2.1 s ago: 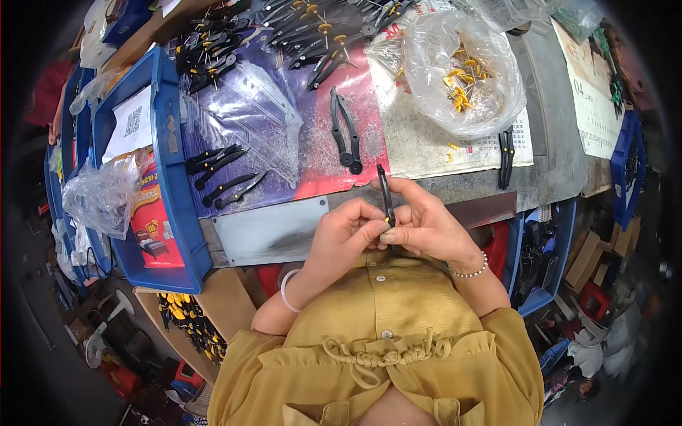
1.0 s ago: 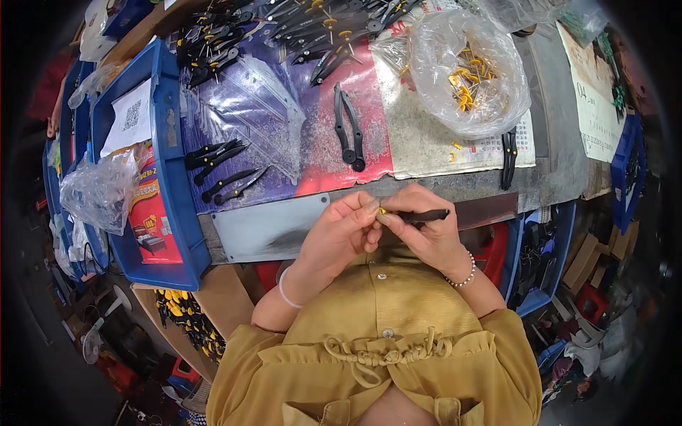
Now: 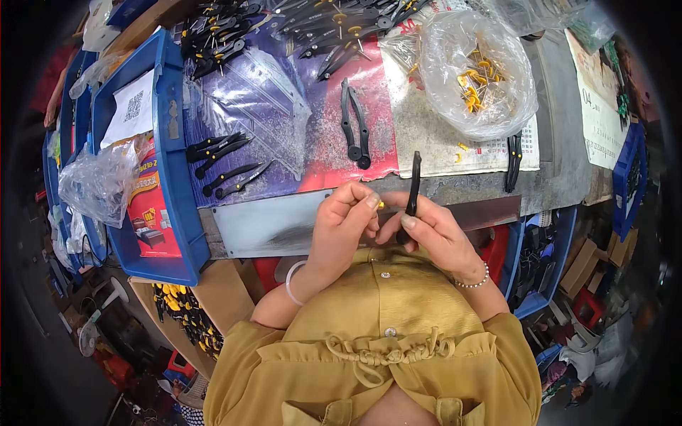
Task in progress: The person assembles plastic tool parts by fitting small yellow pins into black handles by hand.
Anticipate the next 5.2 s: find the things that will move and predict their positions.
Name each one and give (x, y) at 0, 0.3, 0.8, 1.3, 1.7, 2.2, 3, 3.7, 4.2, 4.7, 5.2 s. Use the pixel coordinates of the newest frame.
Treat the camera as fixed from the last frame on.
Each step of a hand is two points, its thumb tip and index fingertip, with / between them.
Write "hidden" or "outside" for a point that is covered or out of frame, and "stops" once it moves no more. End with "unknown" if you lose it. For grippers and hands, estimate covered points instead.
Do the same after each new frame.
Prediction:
black plastic handle: (412, 197) (406, 199) (395, 194) (390, 189) (382, 186) (380, 195) (375, 203) (376, 203) (391, 204) (407, 215) (482, 220)
left hand: (371, 198)/(374, 206) (380, 202)/(383, 210) (384, 205)/(384, 212) (383, 205)/(379, 210) (376, 204)/(373, 204) (378, 206)/(374, 209) (378, 211)/(383, 208) (366, 201)/(384, 209) (375, 204)/(393, 209) (393, 212)/(403, 220) (454, 220)/(450, 210)
right hand: (405, 221)/(387, 201) (405, 222)/(392, 210) (400, 227)/(397, 194) (395, 226)/(399, 183) (388, 222)/(394, 177) (391, 229)/(390, 186) (387, 230)/(379, 194) (398, 229)/(395, 199) (408, 220)/(397, 201) (422, 214)/(431, 185) (482, 233)/(494, 220)

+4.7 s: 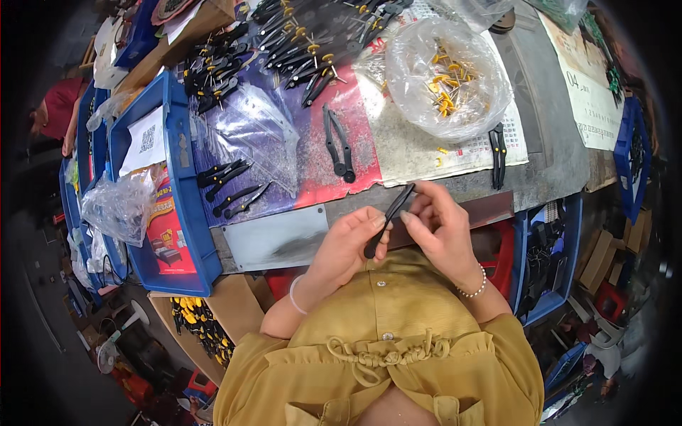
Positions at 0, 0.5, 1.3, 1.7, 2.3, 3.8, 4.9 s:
black plastic handle: (388, 219) (455, 215) (524, 177) (512, 145) (512, 151) stops
small yellow pin: hidden hidden (525, 181) (512, 147) stops
small yellow pin: (442, 151) (442, 151) (442, 151) (442, 151) (443, 160) (409, 221) hidden
left hand: (379, 219)/(390, 226) (441, 222)/(436, 213) (514, 182)/(516, 156) (356, 186)/(354, 174) (377, 217)/(380, 205) (405, 216)/(402, 210) (373, 224)/(373, 217)
right hand: (409, 220)/(414, 191) (469, 231)/(477, 216) (524, 190)/(530, 176) (517, 154)/(521, 145) (452, 154)/(455, 149) (415, 226)/(412, 213) (387, 220)/(386, 200)

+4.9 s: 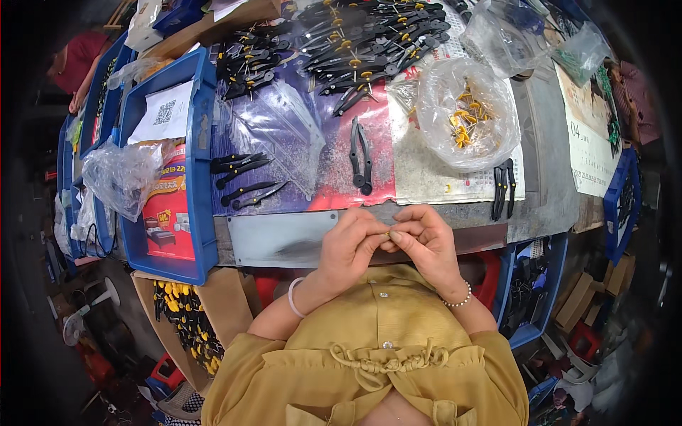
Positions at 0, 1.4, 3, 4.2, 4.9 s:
black plastic handle: (367, 159) (406, 199) (387, 207) (383, 210) (379, 211)
left hand: (382, 236)/(384, 229) (373, 219)/(378, 217) (379, 223)/(378, 222) stops
right hand: (397, 234)/(397, 216) (402, 210)/(396, 199) (389, 237)/(393, 211) (385, 238)/(392, 214) (384, 242)/(384, 215)

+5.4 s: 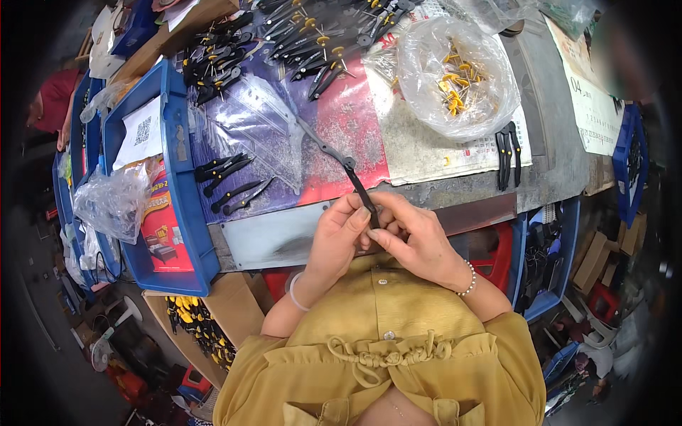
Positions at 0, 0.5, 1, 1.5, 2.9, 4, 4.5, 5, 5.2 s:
black plastic handle: (368, 202) (371, 199) (374, 207) (388, 206) (385, 202) (374, 194) stops
small yellow pin: hidden hidden hidden (386, 210) (381, 208) (374, 202) stops
left hand: (363, 208)/(371, 207) (367, 210)/(373, 206) (362, 201)/(375, 195) (372, 210)/(390, 207) (376, 211)/(389, 216) (363, 205)/(383, 202) stops
right hand: (381, 233)/(373, 196) (376, 237)/(375, 198) (396, 210)/(393, 185) (389, 187)/(397, 192) (386, 215)/(381, 205) (459, 88)/(455, 73) (447, 83)/(446, 72) (455, 90)/(459, 84) (452, 93)/(460, 88)

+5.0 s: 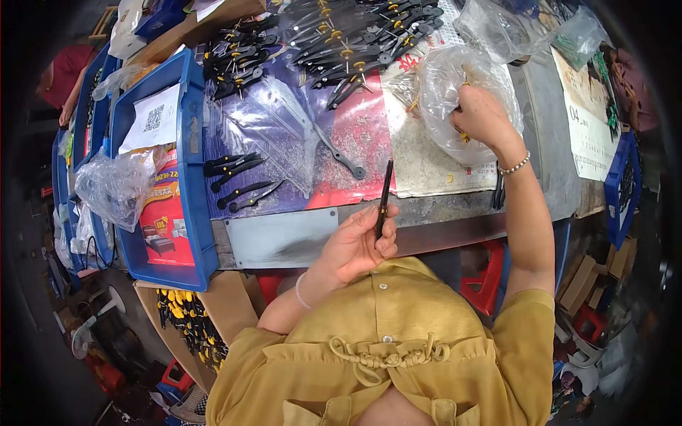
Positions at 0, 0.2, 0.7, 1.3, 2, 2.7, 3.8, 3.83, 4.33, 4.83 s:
black plastic handle: (384, 200) (385, 202) (385, 202) (389, 199) (384, 203) (386, 204) (369, 189) (371, 189) (406, 207) (430, 222)
small yellow pin: (383, 210) (383, 211) (383, 210) (386, 208) (381, 210) hidden (369, 198) (370, 200) hidden hidden
metal screw with yellow wheel: hidden hidden (471, 107) (457, 183) (411, 229) (411, 232) (442, 205) (460, 184) hidden hidden
left hand: (370, 209)/(391, 209) (371, 209)/(393, 209) (373, 208)/(394, 209) (375, 208)/(395, 207) (368, 209)/(390, 205) (370, 209)/(390, 201) (356, 197)/(377, 195) (358, 198)/(378, 196) (393, 221)/(401, 214) (412, 233)/(414, 220)
right hand: (462, 113)/(466, 108) (459, 115)/(466, 111) (480, 104)/(483, 103) (471, 165)/(467, 160) (412, 237)/(408, 221) (410, 241)/(414, 227) (438, 212)/(441, 198) (451, 192)/(455, 182) (440, 210)/(438, 180) (449, 237)/(452, 205)

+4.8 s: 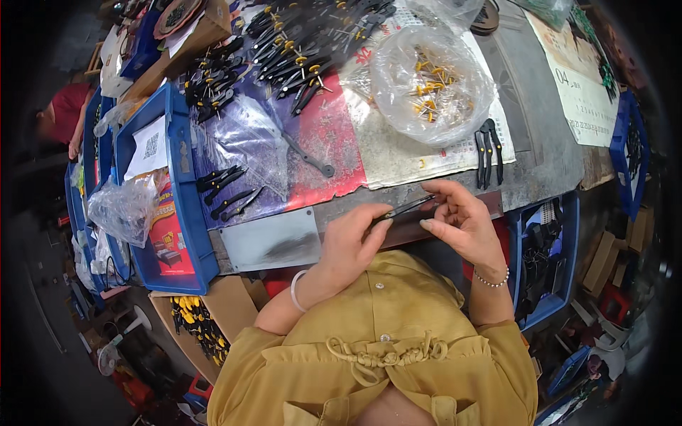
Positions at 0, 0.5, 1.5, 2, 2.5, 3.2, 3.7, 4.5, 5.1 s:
black plastic handle: (401, 210) (420, 215) (407, 224) (407, 213) (459, 220) (491, 152) stops
small yellow pin: (422, 163) (422, 163) (422, 163) (422, 163) (422, 163) (422, 163) (422, 163) (408, 184) (396, 203)
left hand: (386, 224)/(387, 210) (386, 226)/(402, 213) (390, 242)/(391, 225) (387, 224)/(391, 218) (454, 221)/(452, 211) (313, 186)/(313, 179) (317, 151)/(301, 155) (336, 196)/(328, 180) (314, 176)/(301, 163)
right hand: (428, 224)/(427, 190) (435, 229)/(432, 198) (421, 219)/(418, 201) (436, 221)/(450, 191) (467, 233)/(468, 218) (506, 148)/(508, 141) (510, 163)/(512, 153) (429, 167)/(433, 162) (404, 193)/(397, 194)

